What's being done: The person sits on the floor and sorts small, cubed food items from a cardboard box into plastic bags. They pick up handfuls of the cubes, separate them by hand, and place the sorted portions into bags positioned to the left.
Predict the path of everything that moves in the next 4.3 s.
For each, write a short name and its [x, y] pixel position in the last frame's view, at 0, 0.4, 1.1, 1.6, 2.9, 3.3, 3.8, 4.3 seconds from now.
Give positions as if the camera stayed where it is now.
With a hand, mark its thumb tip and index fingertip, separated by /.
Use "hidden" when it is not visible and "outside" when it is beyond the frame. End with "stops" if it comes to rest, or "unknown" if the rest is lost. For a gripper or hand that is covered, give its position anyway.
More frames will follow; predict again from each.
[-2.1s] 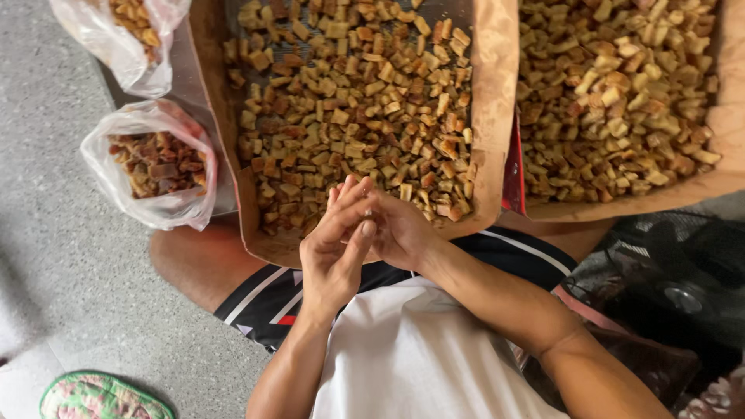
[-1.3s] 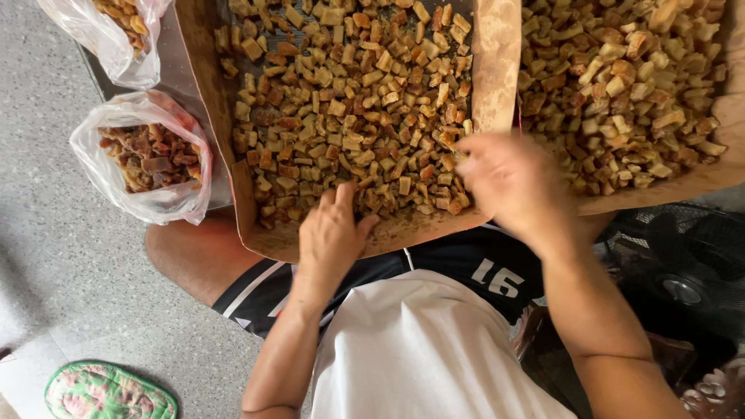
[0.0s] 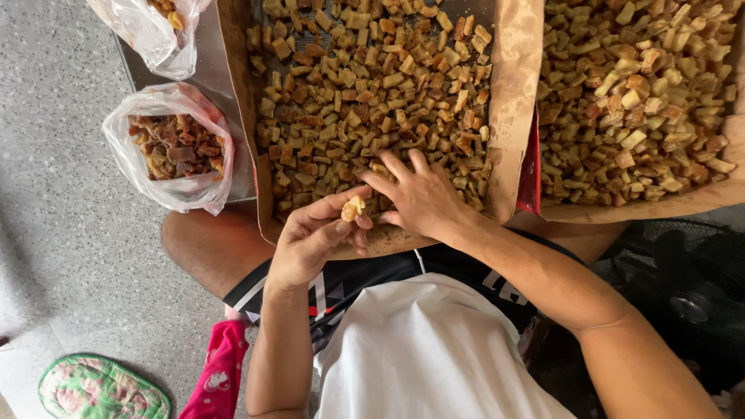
handful of golden food cubes: [353, 208] [363, 208] [387, 212] [350, 208] [385, 193] [384, 195] [358, 210] [332, 224]
left hand: [344, 223]/[362, 192] [362, 222]/[368, 185] [377, 223]/[374, 210] [327, 187]/[348, 189] [354, 183]/[385, 178] [374, 198]/[375, 180] [334, 190]/[354, 182] [307, 186]/[333, 180]
right hand: [385, 221]/[364, 173] [386, 209]/[385, 171] [398, 232]/[382, 195] [371, 223]/[354, 189] [403, 194]/[381, 168] [396, 199]/[380, 159] [377, 229]/[354, 217] [336, 179]/[326, 153]

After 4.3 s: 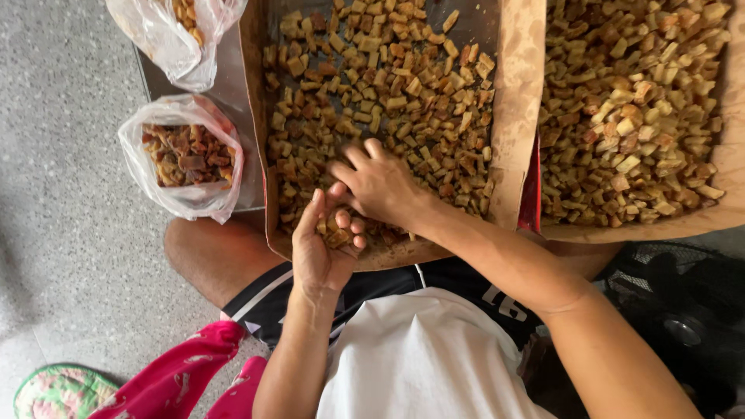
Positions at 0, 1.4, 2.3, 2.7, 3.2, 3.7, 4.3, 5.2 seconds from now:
handful of golden food cubes: [338, 232] [412, 212] [413, 239] [417, 234] [455, 202] hidden hidden hidden
left hand: [315, 194]/[339, 190] [391, 213]/[385, 187] [427, 225]/[436, 214] [407, 211]/[412, 201] [377, 214]/[376, 203] [400, 229]/[395, 169] [361, 212]/[359, 204] [376, 191]/[396, 181]
right hand: [342, 190]/[333, 165] [436, 187]/[390, 186] [415, 183]/[400, 189] [410, 196]/[393, 203] [462, 161]/[445, 168] [603, 136]/[639, 111] [398, 217]/[380, 199] [440, 192]/[407, 182]

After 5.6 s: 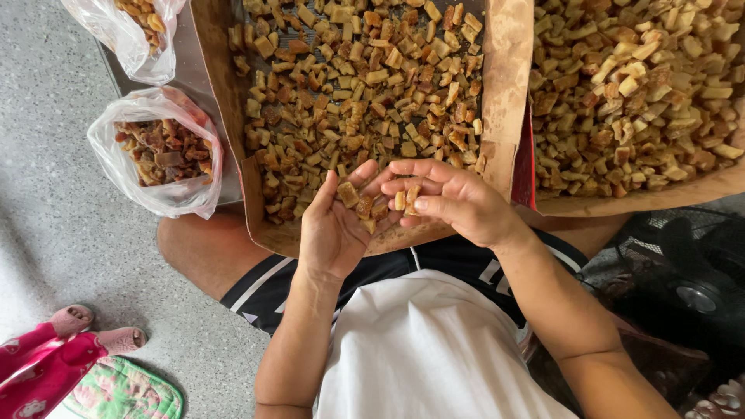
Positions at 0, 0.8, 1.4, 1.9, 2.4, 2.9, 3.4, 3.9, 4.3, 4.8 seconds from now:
handful of golden food cubes: [372, 204] [306, 209] [315, 223] [358, 213] [351, 211] [352, 201] [350, 207] [338, 214] stops
clump of golden food cubes: hidden hidden [419, 137] [419, 179] [399, 188] [378, 192] [378, 200] [410, 192] [412, 185] [413, 184]
left hand: [329, 175]/[374, 164] [283, 178]/[302, 179] [289, 189]/[309, 190] [341, 179]/[363, 166] [349, 191]/[352, 181] [370, 203]/[366, 176] [362, 203]/[362, 189] [317, 192]/[337, 188] [318, 184]/[355, 166] [362, 211]/[357, 205]
right hand: [418, 200]/[393, 170] [388, 219]/[388, 153] [408, 158]/[405, 128] [445, 158]/[394, 153] [416, 181]/[377, 164] [388, 190]/[366, 187] [384, 213]/[382, 211] [417, 160]/[384, 177] [428, 149]/[390, 152] [431, 149]/[395, 155]

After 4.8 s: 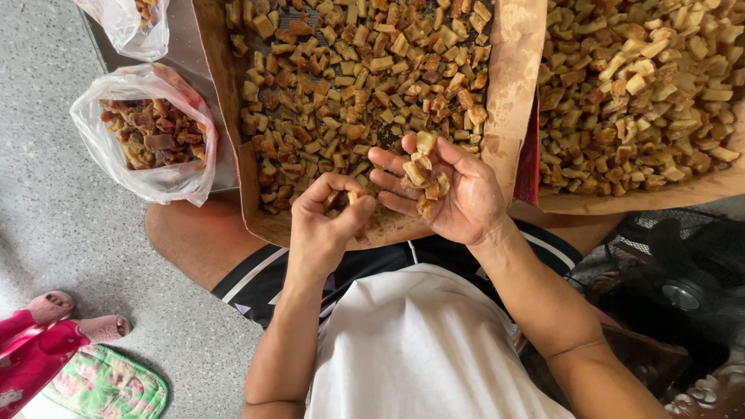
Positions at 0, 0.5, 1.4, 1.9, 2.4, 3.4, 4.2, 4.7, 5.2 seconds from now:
handful of golden food cubes: [345, 201] [400, 187] [657, 127] hidden hidden hidden hidden hidden hidden
clump of golden food cubes: [425, 173] [412, 171] [664, 117] hidden hidden hidden hidden hidden hidden
small brown food scrap: hidden hidden [422, 187] [413, 193] [362, 200] hidden hidden hidden hidden
left hand: [371, 200]/[365, 194] [397, 194]/[385, 179] [411, 188]/[421, 160] [398, 193]/[411, 169] [353, 200]/[366, 179] [198, 185]/[194, 172] [387, 199]/[381, 160] [353, 168]/[372, 167] [349, 160]/[378, 143]
right hand: [445, 138]/[408, 142] [431, 146]/[395, 147] [677, 105]/[650, 100] [461, 209]/[463, 185] [366, 219]/[359, 193] [370, 175]/[362, 139] [395, 185]/[390, 162] [451, 124]/[399, 142] [455, 127]/[417, 125]

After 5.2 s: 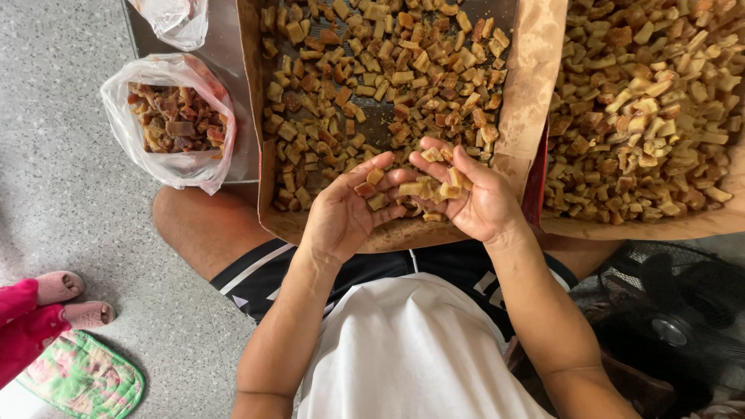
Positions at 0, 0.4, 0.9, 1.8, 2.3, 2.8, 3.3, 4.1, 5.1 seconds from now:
handful of golden food cubes: hidden hidden hidden hidden hidden hidden [372, 190] [393, 192] [416, 209]
left hand: [361, 167]/[389, 155] [367, 172]/[387, 158] [382, 179]/[405, 187] [381, 206]/[394, 179] [405, 223]/[396, 170] [404, 177]/[391, 168] [360, 190]/[374, 175] [375, 202]/[378, 177] [389, 222]/[391, 205]
right hand: [463, 147]/[427, 142] [464, 150]/[417, 141] [458, 157]/[415, 149] [422, 170]/[399, 168] [635, 139]/[678, 111] [429, 203]/[417, 149] [415, 184]/[412, 163] [435, 198]/[419, 182] [416, 231]/[414, 188]

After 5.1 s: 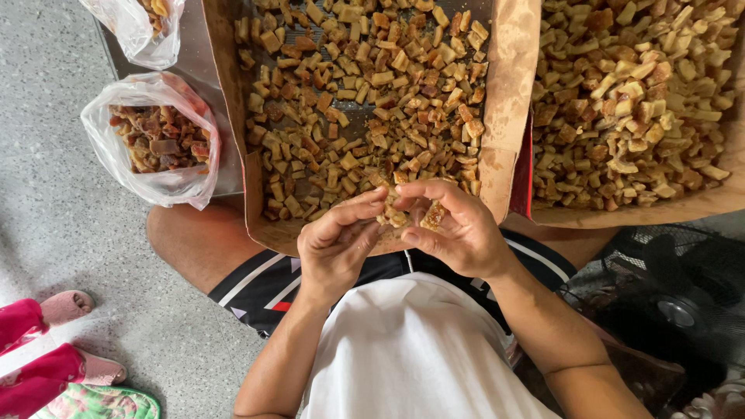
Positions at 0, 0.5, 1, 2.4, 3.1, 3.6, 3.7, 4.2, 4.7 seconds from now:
handful of golden food cubes: hidden hidden hidden hidden hidden [388, 177] [395, 172] [412, 179] [396, 188]
left hand: [379, 227]/[380, 211] [381, 217]/[382, 196] [378, 210]/[392, 207] [415, 244]/[403, 220] [395, 210]/[389, 157] [379, 194]/[374, 180] [378, 192]/[374, 180] [348, 182]/[366, 162] [350, 186]/[367, 165]
right hand: [406, 236]/[402, 193] [398, 232]/[399, 208] [411, 194]/[399, 194] [430, 192]/[412, 187] [450, 195]/[454, 152] [396, 183]/[389, 156] [405, 184]/[404, 158] [447, 150]/[399, 156] [433, 187]/[386, 158]

